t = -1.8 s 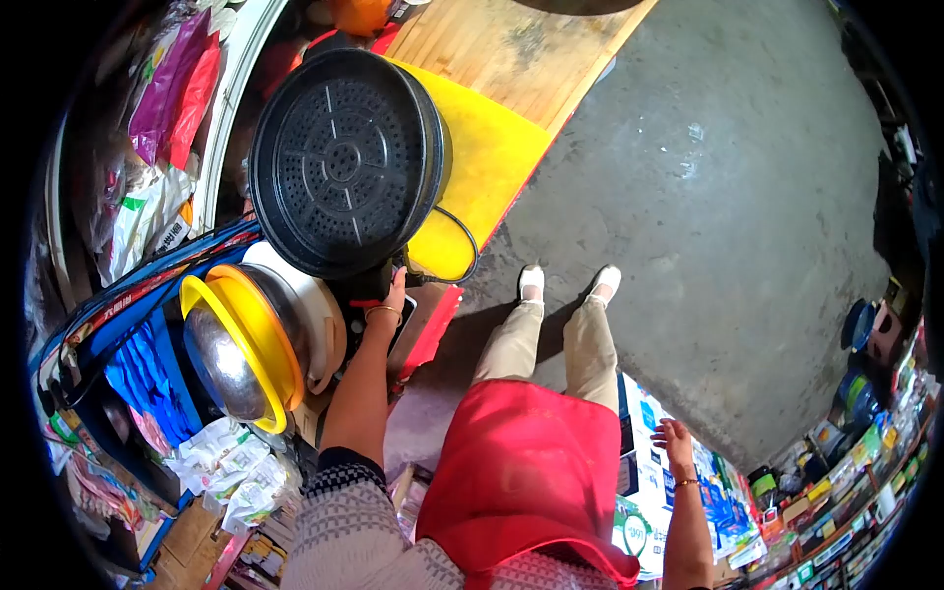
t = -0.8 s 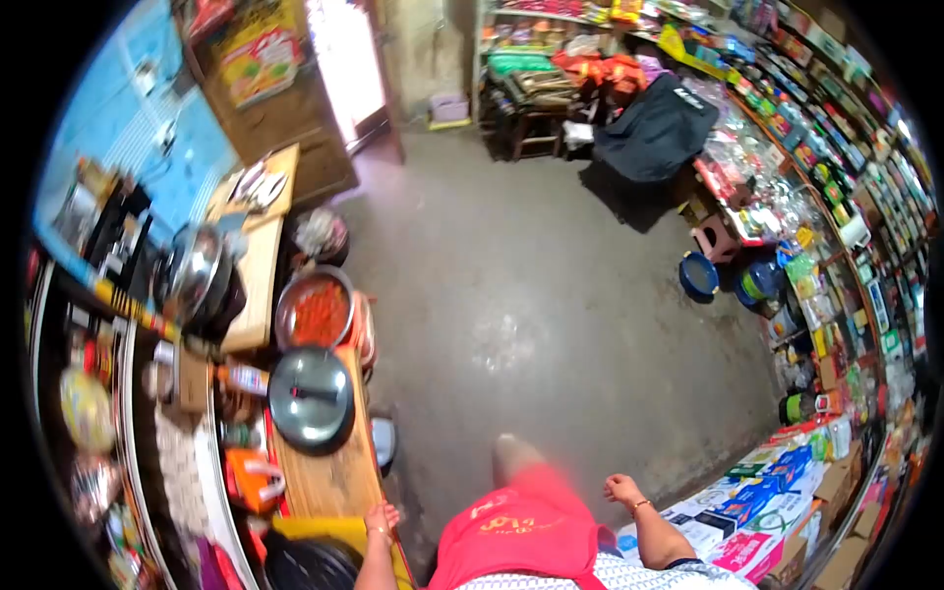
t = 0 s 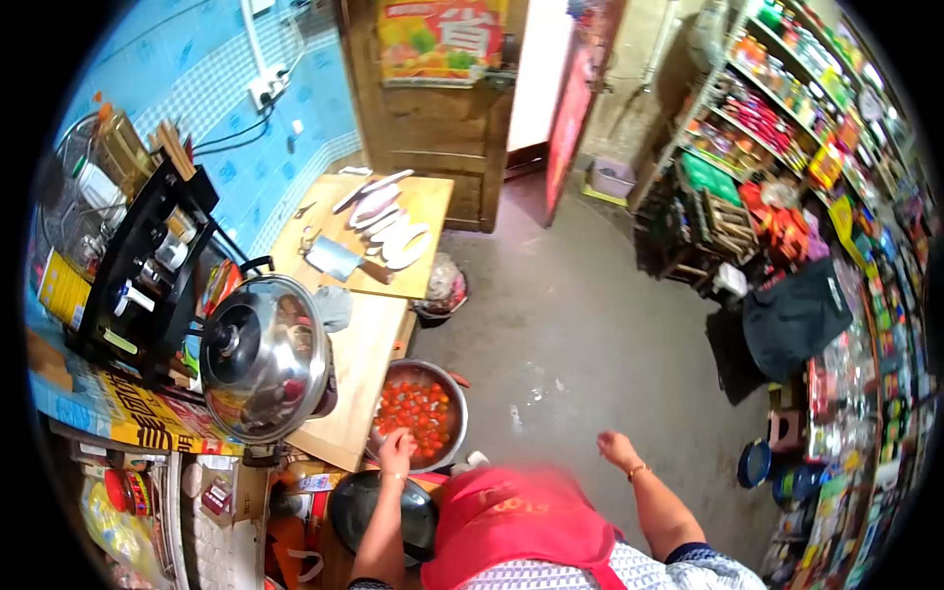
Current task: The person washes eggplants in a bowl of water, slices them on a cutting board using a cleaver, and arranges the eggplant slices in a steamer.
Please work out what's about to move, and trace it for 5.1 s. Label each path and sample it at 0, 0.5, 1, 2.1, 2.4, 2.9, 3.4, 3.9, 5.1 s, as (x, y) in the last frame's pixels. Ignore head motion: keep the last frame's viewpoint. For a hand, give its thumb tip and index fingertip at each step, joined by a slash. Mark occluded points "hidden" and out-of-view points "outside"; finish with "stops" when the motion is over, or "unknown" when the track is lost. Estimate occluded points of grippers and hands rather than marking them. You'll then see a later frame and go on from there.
small stack of eggplant slices: (407, 248) (407, 251) (407, 265) (461, 289) (475, 291) (483, 327) (529, 475) outside outside
bunch of purple-edged eggplant slices: (372, 187) (372, 187) (372, 187) (346, 201) (363, 196) (354, 168) (483, 489) outside outside
left hand: (404, 435)/(407, 430) (398, 305)/(401, 306) (396, 245)/(398, 251) (450, 266)/(443, 274) (463, 269)/(456, 278) (479, 311)/(468, 316) (555, 472)/(543, 484) outside outside
right hand: (597, 442)/(600, 437) (415, 237)/(412, 224) (408, 241)/(406, 239) (360, 196)/(347, 192) (377, 191)/(354, 188) (370, 174)/(371, 176) (523, 471)/(513, 482) outside outside

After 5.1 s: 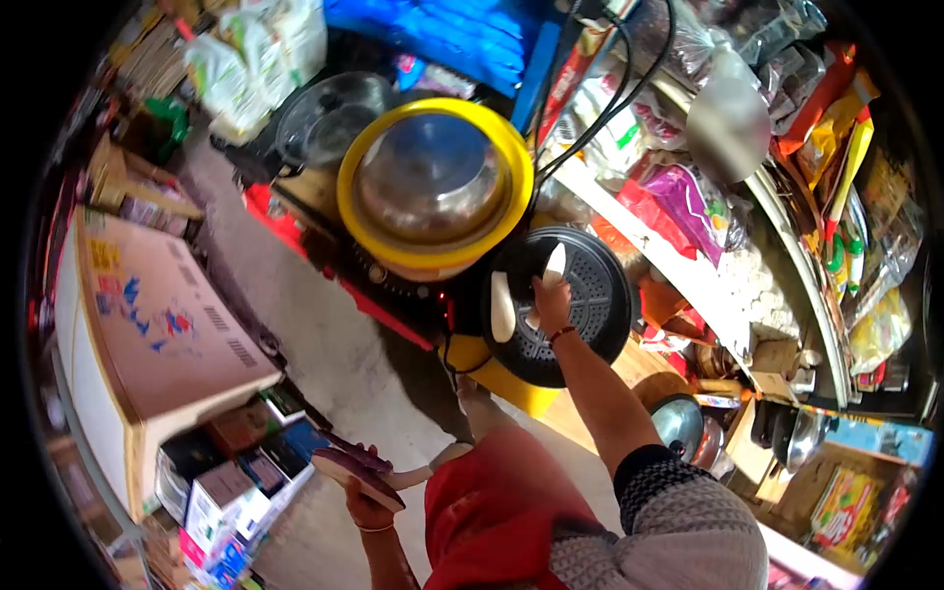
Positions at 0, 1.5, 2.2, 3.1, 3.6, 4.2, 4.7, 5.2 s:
small stack of eggplant slices: (358, 475) (573, 291) (639, 308) (644, 310) (658, 305) (616, 366) (596, 375) (604, 419)
bunch of purple-edged eggplant slices: (543, 277) (564, 250) stops
left hand: (350, 479)/(351, 448) (524, 315)/(522, 304) (591, 312)/(587, 303) (585, 307)/(582, 295) (582, 290)/(579, 273) (574, 349)/(567, 347) (558, 323)/(555, 321) (514, 346)/(529, 327)
right hand: (533, 278)/(556, 282) (584, 299)/(580, 298) (618, 322)/(614, 312) (612, 332)/(610, 330) (605, 334)/(602, 328) (536, 486)/(531, 480) (442, 527)/(438, 520) (467, 579)/(463, 573)

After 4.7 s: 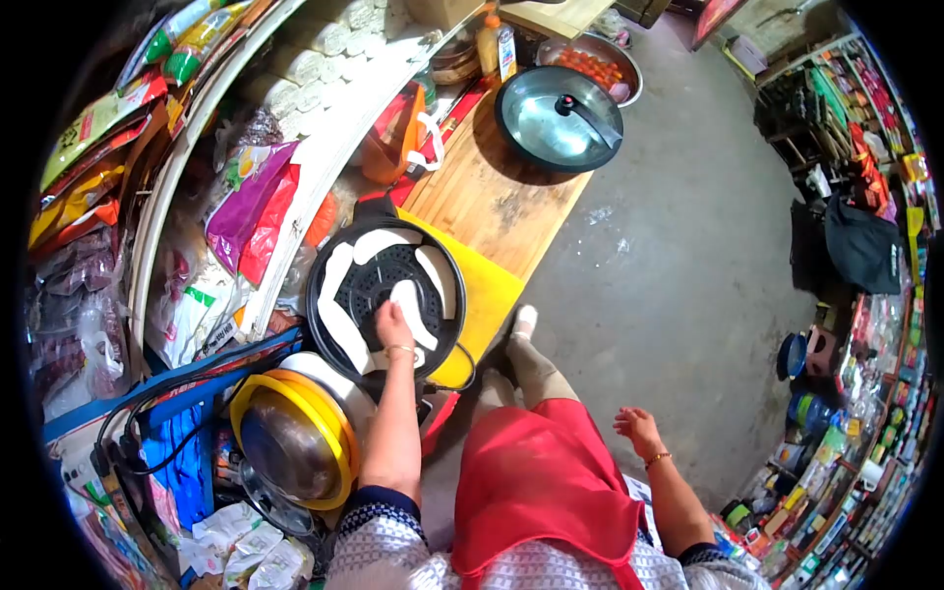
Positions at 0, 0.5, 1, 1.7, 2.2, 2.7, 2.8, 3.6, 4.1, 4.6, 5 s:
small stack of eggplant slices: (411, 313) (457, 308) (457, 308) (457, 308) (457, 308) (457, 308) (457, 308) (457, 308) (457, 308) hidden hidden
large stack of eggplant slices: hidden hidden outside outside outside outside outside (691, 110) (523, 314) (423, 393) (408, 399)
long oval eggplant slice: hidden hidden hidden hidden hidden outside outside (706, 105) (525, 304) (419, 386) (422, 418)
left hand: (396, 303)/(396, 303) (424, 349)/(403, 335) (559, 231)/(555, 223) outside outside outside outside (702, 133)/(680, 144) (525, 350)/(493, 325) (380, 418)/(379, 382) (368, 404)/(375, 370)
right hand: (628, 409)/(621, 410) (702, 375)/(696, 375) (747, 290)/(742, 293) outside outside outside outside (718, 92)/(685, 89) (548, 295)/(501, 308) (368, 302)/(360, 293) (356, 299)/(332, 285)

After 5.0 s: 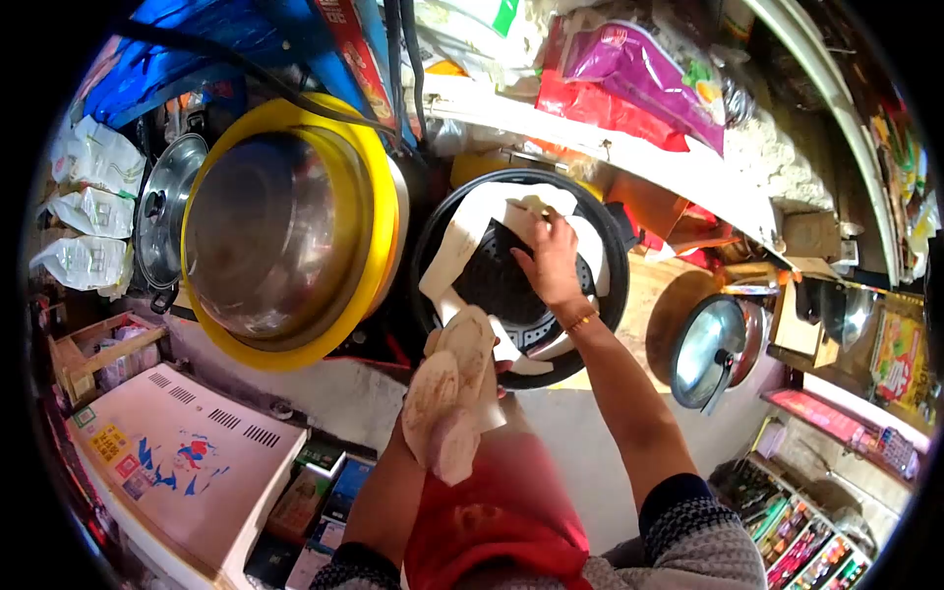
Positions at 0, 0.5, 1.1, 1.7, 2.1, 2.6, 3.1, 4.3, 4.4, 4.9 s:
large stack of eggplant slices: (450, 391) (476, 324) (526, 317) (526, 317) (526, 317) (526, 317) (526, 317) (551, 315) (540, 301) (520, 288)
long oval eggplant slice: (457, 438) (417, 362) (422, 335) (424, 327) (472, 402) (520, 473) (592, 323) stops
left hand: (431, 359)/(469, 335) (457, 317)/(489, 297) (463, 445)/(470, 436) (433, 327)/(431, 307) (474, 391)/(475, 397) (516, 489)/(535, 443) (582, 325)/(572, 281) (579, 276)/(599, 267) (542, 244)/(546, 218) (504, 277)/(509, 229)
right hand: (524, 249)/(536, 214) (495, 381)/(525, 325) (531, 452)/(532, 444) (465, 443)/(466, 437) (490, 442)/(505, 433) (568, 489)/(580, 481) (557, 437)/(567, 426) (545, 391)/(569, 378) (548, 362)/(572, 348) (538, 343)/(550, 335)

